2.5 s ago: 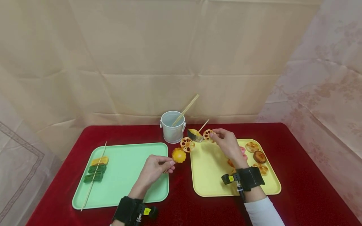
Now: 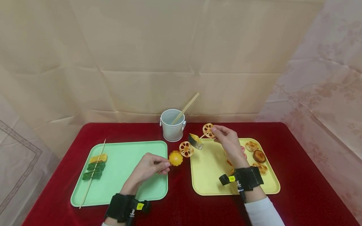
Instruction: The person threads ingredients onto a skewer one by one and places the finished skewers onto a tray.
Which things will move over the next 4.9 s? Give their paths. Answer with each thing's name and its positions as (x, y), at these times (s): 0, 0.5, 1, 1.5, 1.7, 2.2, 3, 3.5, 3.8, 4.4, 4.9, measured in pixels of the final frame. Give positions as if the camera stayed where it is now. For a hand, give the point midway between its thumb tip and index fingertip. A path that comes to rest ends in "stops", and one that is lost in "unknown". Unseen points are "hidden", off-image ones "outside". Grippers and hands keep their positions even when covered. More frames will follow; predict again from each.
bamboo skewer with vegetables: (185, 150) (185, 150) (186, 150) (184, 150) (183, 149) (181, 150) (145, 158) (124, 163) (116, 164) (112, 165) (112, 166)
round lotus root slice: (209, 131) (205, 132) (203, 133) (201, 133) (201, 133) (200, 137) (160, 138) (134, 141) (124, 142) (120, 144) (120, 145)
left hand: (171, 164) (171, 165) (172, 165) (170, 164) (168, 162) (165, 163) (134, 176) (116, 184) (110, 184) (107, 186) (103, 174)
right hand: (213, 127) (208, 130) (206, 132) (204, 133) (204, 133) (204, 132) (210, 133) stops

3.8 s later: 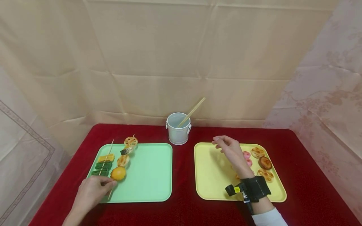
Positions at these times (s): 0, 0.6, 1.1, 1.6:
left hand: (116, 184) (113, 185) (109, 173) (146, 147)

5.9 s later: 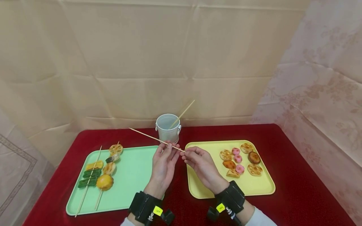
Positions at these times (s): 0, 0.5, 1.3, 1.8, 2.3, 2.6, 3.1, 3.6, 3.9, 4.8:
bamboo skewer: (159, 141) (159, 141) (158, 146) (158, 148) (159, 148) (161, 149) (166, 151) (174, 154) (178, 160) (180, 161)
yellow-orange lotus root chunk: (232, 173) hidden hidden (230, 173) (229, 167) (221, 157) (202, 143) (195, 133) stops
left hand: (171, 142) (167, 144) (164, 151) (163, 153) (164, 154) (166, 155) (170, 159) (173, 165) (175, 170) (176, 173)
right hand: (186, 151) (207, 150) (228, 170) (230, 174) (228, 169) (218, 159) (205, 140) (200, 130) stops

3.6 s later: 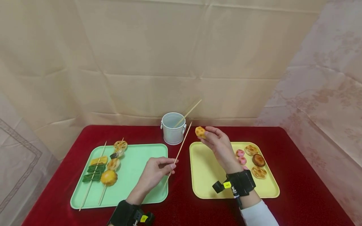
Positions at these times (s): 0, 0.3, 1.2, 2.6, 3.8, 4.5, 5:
bamboo skewer: (179, 153) (183, 159) (184, 161) (184, 152) (182, 149) stops
yellow-orange lotus root chunk: (201, 132) (201, 132) (201, 132) (187, 143) (177, 153) stops
left hand: (177, 163) (179, 169) (180, 172) (179, 166) (177, 163) stops
right hand: (206, 130) (205, 130) (205, 131) (190, 141) (180, 151) (189, 145) (217, 146)

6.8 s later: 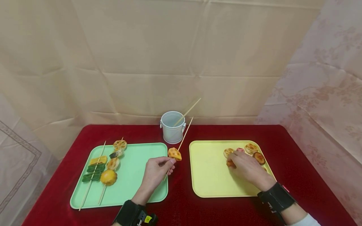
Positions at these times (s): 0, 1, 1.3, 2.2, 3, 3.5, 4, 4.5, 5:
bamboo skewer: (179, 148) (180, 149) (180, 149) (182, 151) (187, 159) (188, 159) (187, 157) stops
yellow-orange lotus root chunk: (175, 154) (175, 154) (175, 154) (176, 157) (180, 164) (180, 164) (181, 162) stops
dark orange food chunk: (231, 163) (220, 148) (214, 144) (210, 136) (214, 132) (212, 133) (204, 138) (197, 144) (191, 150)
left hand: (176, 161) (176, 161) (176, 161) (176, 164) (179, 171) (180, 171) (181, 170) (180, 168) (179, 167)
right hand: (232, 165) (217, 148) (211, 141) (210, 131) (215, 128) (214, 128) (206, 134) (198, 140) (191, 146)

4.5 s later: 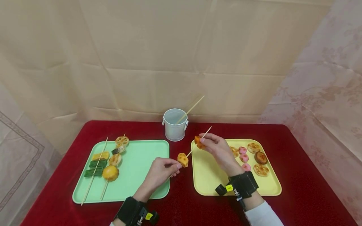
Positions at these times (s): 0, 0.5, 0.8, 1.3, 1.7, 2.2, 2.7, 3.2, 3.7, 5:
dark orange food chunk: (200, 142) (193, 148) (191, 149) (189, 152) stops
round lotus root slice: (234, 152) (234, 152) (234, 152) (234, 152) (234, 152) (234, 152) (234, 152) (233, 151) (232, 151) (218, 137)
right hand: (200, 138) (193, 144) (191, 146) (189, 148) (199, 141) (222, 137) (230, 145) (229, 150) (233, 155) (215, 136)

